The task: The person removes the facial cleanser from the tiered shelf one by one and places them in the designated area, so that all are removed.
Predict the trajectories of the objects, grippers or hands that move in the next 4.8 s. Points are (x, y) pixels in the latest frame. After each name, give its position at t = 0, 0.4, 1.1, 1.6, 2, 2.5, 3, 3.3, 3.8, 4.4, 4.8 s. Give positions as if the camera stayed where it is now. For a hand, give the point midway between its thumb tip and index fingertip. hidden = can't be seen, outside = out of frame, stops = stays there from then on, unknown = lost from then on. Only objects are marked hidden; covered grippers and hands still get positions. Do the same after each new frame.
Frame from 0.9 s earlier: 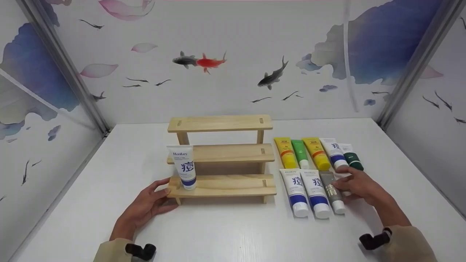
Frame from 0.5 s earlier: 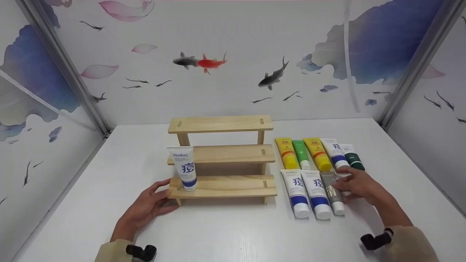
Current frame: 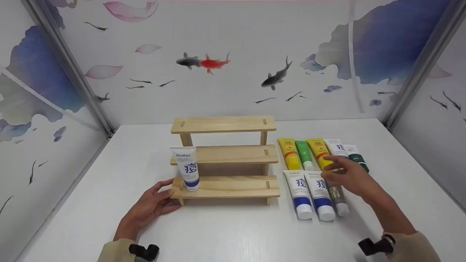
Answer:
white facial cleanser tube with blue band: (187, 168) (187, 168) (187, 168) (187, 168) (187, 168) (188, 168) (197, 169) (214, 170) (250, 173) (295, 177) (335, 175)
right hand: (324, 166) (291, 161) (232, 163) (209, 165) (197, 164) (194, 164) (202, 164) (219, 164) (256, 167) (299, 165) (341, 158)

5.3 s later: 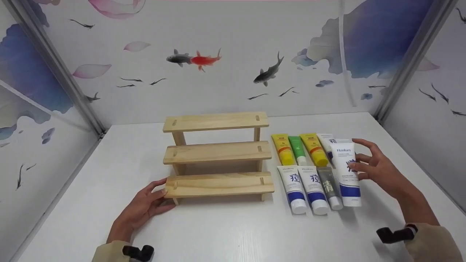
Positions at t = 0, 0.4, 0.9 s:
white facial cleanser tube with blue band: (347, 173) (353, 183) (351, 190)
right hand: (352, 150) (355, 163) (354, 174)

